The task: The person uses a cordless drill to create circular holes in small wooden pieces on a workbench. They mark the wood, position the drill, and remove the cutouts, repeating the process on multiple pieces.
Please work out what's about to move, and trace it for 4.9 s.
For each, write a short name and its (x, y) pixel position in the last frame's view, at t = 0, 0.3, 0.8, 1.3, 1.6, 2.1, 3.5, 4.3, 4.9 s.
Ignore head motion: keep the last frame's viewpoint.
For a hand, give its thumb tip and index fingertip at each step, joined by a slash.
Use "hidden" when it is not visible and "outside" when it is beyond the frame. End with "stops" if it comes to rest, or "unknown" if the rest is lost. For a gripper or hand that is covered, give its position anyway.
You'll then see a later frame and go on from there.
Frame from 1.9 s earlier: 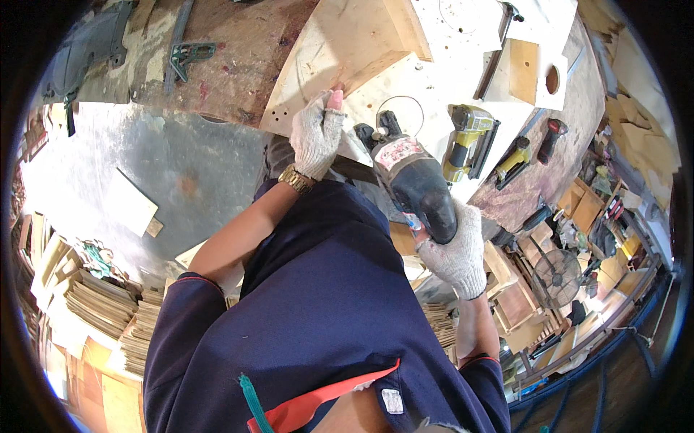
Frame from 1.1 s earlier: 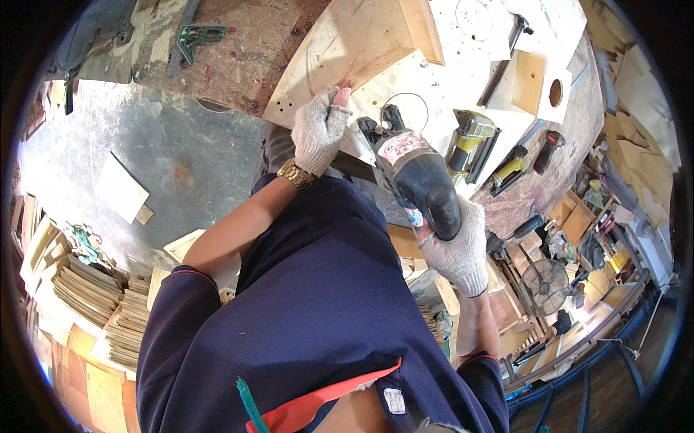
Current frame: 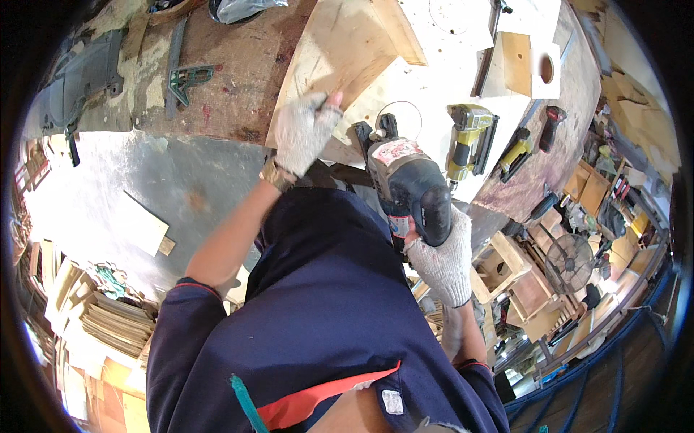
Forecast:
plywood box with circle on top: (398, 119) (398, 118) (379, 111) (380, 112) (381, 112) (375, 112) (367, 108) stops
left hand: (346, 99)/(333, 107) (409, 72)/(396, 55) (355, 59)/(346, 62) (354, 60)/(347, 65) (350, 60)/(343, 66) (338, 63)/(336, 61) (310, 83)/(312, 82) (298, 94)/(308, 87) (298, 91)/(309, 87)

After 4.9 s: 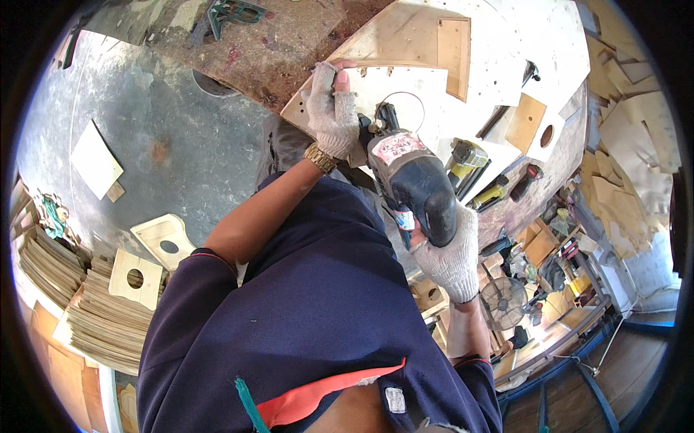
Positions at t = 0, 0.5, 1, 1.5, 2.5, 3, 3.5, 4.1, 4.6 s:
plywood box with circle on top: (399, 113) (398, 111) (395, 109) (395, 108) (393, 105) (394, 104) (382, 98) (386, 109) (388, 109)
left hand: (343, 73)/(351, 74) (341, 74)/(345, 68) (332, 84)/(334, 78) (329, 87)/(329, 80) (324, 95)/(321, 73) (322, 95)/(432, 88) (321, 106)/(394, 48) (389, 64)/(381, 45) (395, 64)/(380, 51)
right hand: (414, 231)/(419, 207) (406, 238)/(418, 199) (404, 232)/(414, 202) (396, 234)/(413, 199) (395, 240)/(417, 202) (395, 220)/(412, 183) (416, 220)/(425, 190) (439, 224)/(435, 192) (433, 225)/(438, 197)

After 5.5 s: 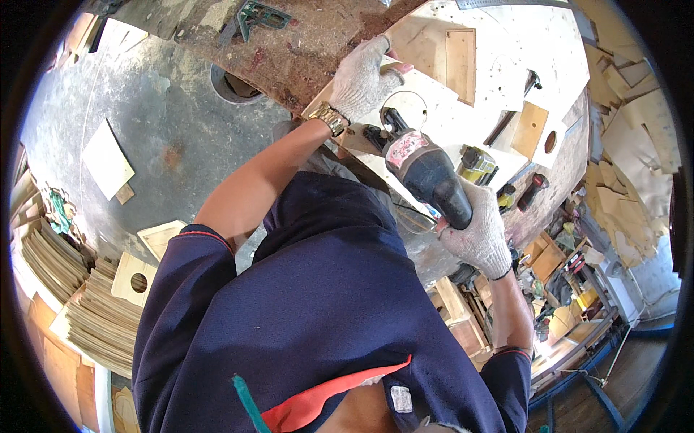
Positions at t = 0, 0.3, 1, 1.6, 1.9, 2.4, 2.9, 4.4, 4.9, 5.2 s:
left hand: (406, 69)/(391, 60) (395, 55)/(384, 57) (388, 51)/(379, 60) (389, 53)/(379, 59) (388, 53)/(378, 58) (361, 63)/(367, 73) (365, 69)/(362, 80) (377, 72)/(373, 81) (374, 75)/(371, 82) (392, 75)/(369, 78)
right hand: (439, 222)/(444, 196) (439, 221)/(441, 195) (432, 222)/(434, 196) (429, 220)/(431, 193) (423, 221)/(427, 192) (439, 227)/(442, 196) (441, 228)/(444, 201) (412, 228)/(426, 199) (405, 230)/(422, 199) (401, 228)/(421, 196)

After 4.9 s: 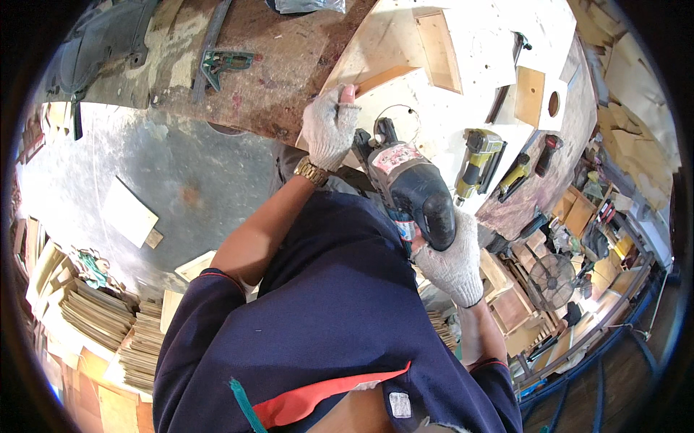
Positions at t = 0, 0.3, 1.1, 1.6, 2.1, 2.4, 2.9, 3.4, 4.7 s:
plywood box with circle on top: (396, 120) (396, 120) (403, 123) (417, 127) (417, 127) (416, 127) (416, 127) (416, 129) (408, 131)
left hand: (352, 89)/(353, 94) (371, 83)/(350, 90) (391, 85)/(379, 72) (403, 90)/(389, 79) (403, 87)/(388, 78) (401, 88)/(388, 78) (402, 85)/(389, 76) (385, 79)/(387, 82) (348, 93)/(368, 90)
right hand: (417, 238)/(429, 204) (412, 237)/(427, 201) (453, 240)/(457, 207) (474, 228)/(475, 199) (473, 227)/(473, 195) (472, 226)/(472, 194) (468, 229)/(467, 200) (463, 228)/(463, 200) (441, 239)/(443, 211)

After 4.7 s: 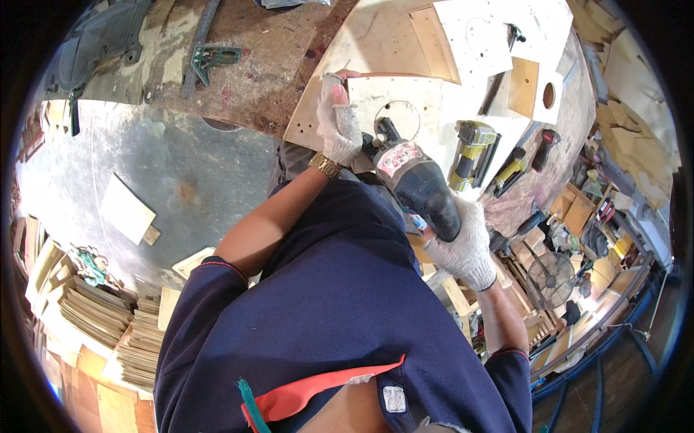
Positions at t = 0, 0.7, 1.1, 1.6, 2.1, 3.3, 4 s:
plywood box with circle on top: (396, 121) (389, 119) (390, 118) (385, 116) (386, 116) (381, 120) (378, 123)
left hand: (332, 84)/(355, 82) (312, 99)/(341, 83) (318, 102)/(338, 83) (306, 119)/(331, 99) (377, 67)/(365, 51) (397, 78)/(384, 61) (379, 80)/(367, 66)
right hand: (429, 230)/(431, 201) (423, 232)/(427, 197) (417, 232)/(422, 199) (418, 231)/(422, 201) (416, 235)/(423, 196) (410, 237)/(415, 192) (393, 245)/(408, 203)

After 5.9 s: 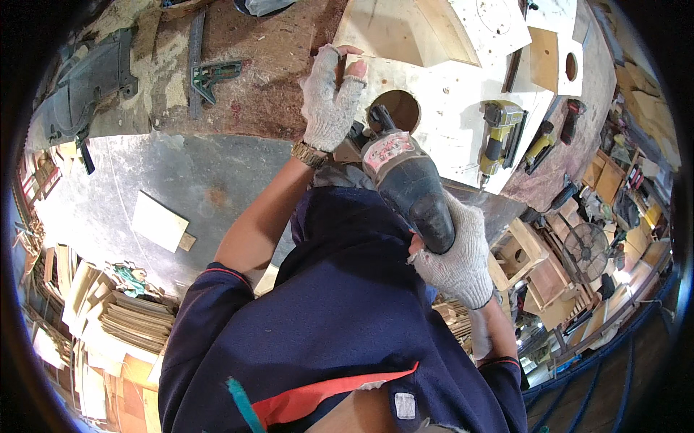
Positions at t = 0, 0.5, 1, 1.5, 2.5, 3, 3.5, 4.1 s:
plywood box with circle on top: (393, 111) (393, 111) (392, 110) (392, 110) (410, 120) stops
black round part in plastic wrap: (264, 5) (264, 5) (264, 5) (264, 5) (264, 5) (264, 5) outside (397, 106)
left hand: (364, 65)/(356, 56) (356, 59)/(357, 53) (354, 59)/(356, 54) (347, 55)/(353, 53) (347, 107)/(330, 97) (289, 27)/(249, 10) outside (396, 134)/(408, 80)
right hand: (416, 245)/(427, 189) (420, 246)/(425, 195) (414, 245)/(423, 191) (415, 229)/(418, 189) (540, 202)/(540, 194) (536, 187)/(531, 180) (523, 181)/(527, 181) (507, 140)/(523, 130)

